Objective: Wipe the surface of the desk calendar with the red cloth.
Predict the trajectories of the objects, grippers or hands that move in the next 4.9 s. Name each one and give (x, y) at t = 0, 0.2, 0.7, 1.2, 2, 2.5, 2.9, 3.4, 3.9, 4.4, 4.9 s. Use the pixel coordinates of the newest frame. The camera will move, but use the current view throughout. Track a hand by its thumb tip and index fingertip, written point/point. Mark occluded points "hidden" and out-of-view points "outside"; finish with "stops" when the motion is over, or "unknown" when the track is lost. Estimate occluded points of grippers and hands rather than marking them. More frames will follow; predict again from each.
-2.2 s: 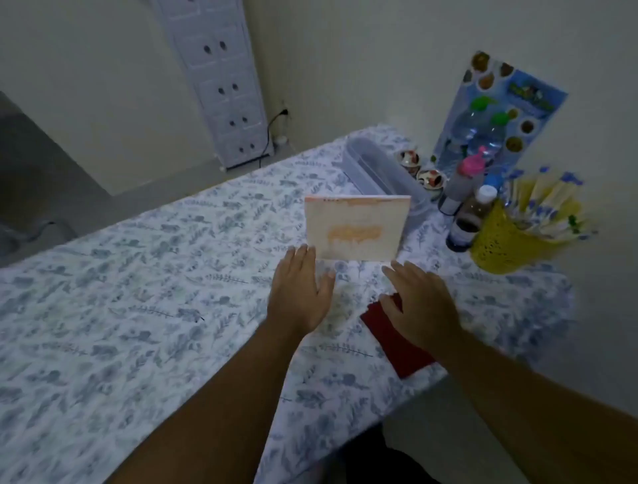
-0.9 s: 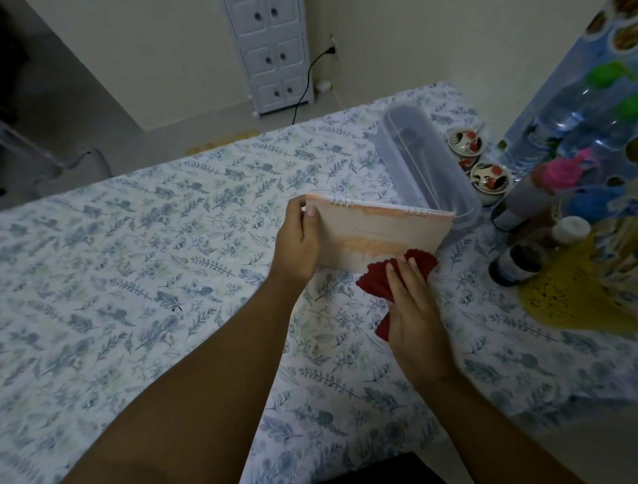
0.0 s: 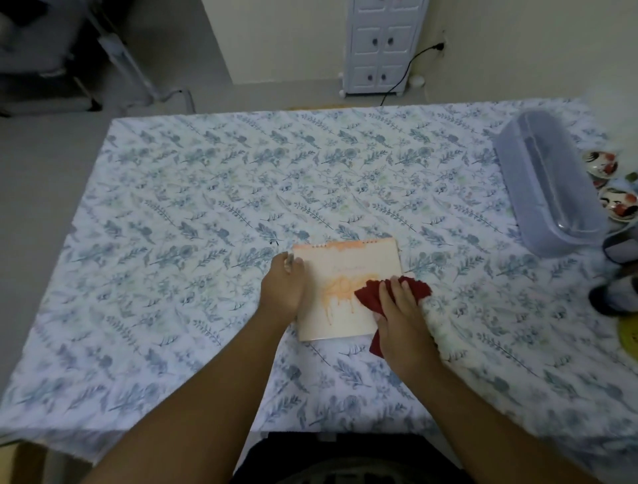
cream and orange desk calendar: (347, 288) (346, 289) (346, 289) (337, 287) (325, 288) (351, 288) stops
red cloth: (392, 304) (392, 306) (383, 284) (373, 288) (363, 281) (348, 281) (348, 295) (339, 273) (337, 272) (340, 283) (346, 290)
left hand: (295, 259)/(291, 256) (294, 276)/(288, 255) (305, 290)/(298, 260) (305, 292)/(298, 260) (305, 291)/(299, 260) (305, 291)/(299, 260) (298, 288)/(298, 260) stops
right hand: (376, 308)/(385, 279) (373, 316)/(388, 281) (356, 286)/(368, 259) (355, 287)/(358, 261) (337, 286)/(346, 256) (326, 290)/(332, 260) (324, 299)/(328, 267) (315, 278)/(324, 249) (312, 282)/(325, 253) (314, 290)/(325, 260) (319, 300)/(332, 270)

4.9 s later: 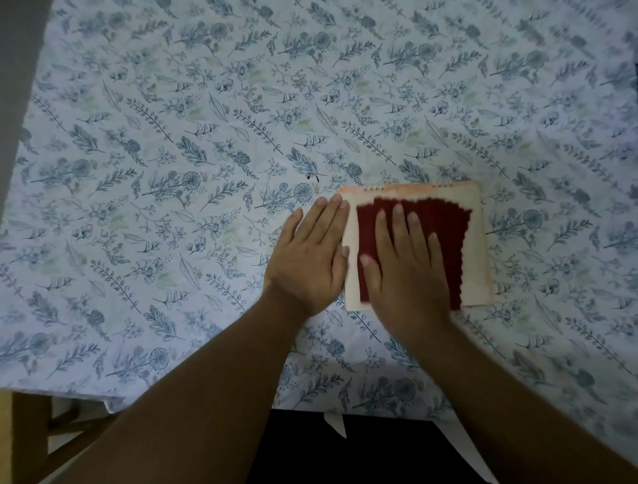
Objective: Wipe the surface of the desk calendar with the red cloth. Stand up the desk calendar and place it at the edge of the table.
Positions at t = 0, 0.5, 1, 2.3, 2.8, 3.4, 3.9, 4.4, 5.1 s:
cream and orange desk calendar: (414, 245) (415, 246) (414, 242) (419, 249) (419, 252) (420, 249) (413, 247) (394, 54) outside
red cloth: (413, 252) (404, 249) (424, 286) (525, 290) (579, 357) (602, 344) (602, 344) hidden hidden
left hand: (341, 244)/(337, 202) (341, 246)/(337, 204) (341, 245)/(338, 203) (397, 247)/(374, 199) (523, 347)/(517, 292) (405, 268)/(367, 224) (360, 220)/(340, 213) outside outside
right hand: (372, 262)/(391, 223) (364, 251)/(381, 213) (384, 293)/(397, 252) (513, 300)/(525, 264) (535, 358)/(570, 321) (474, 261)/(495, 233) (469, 222)/(478, 228) outside outside

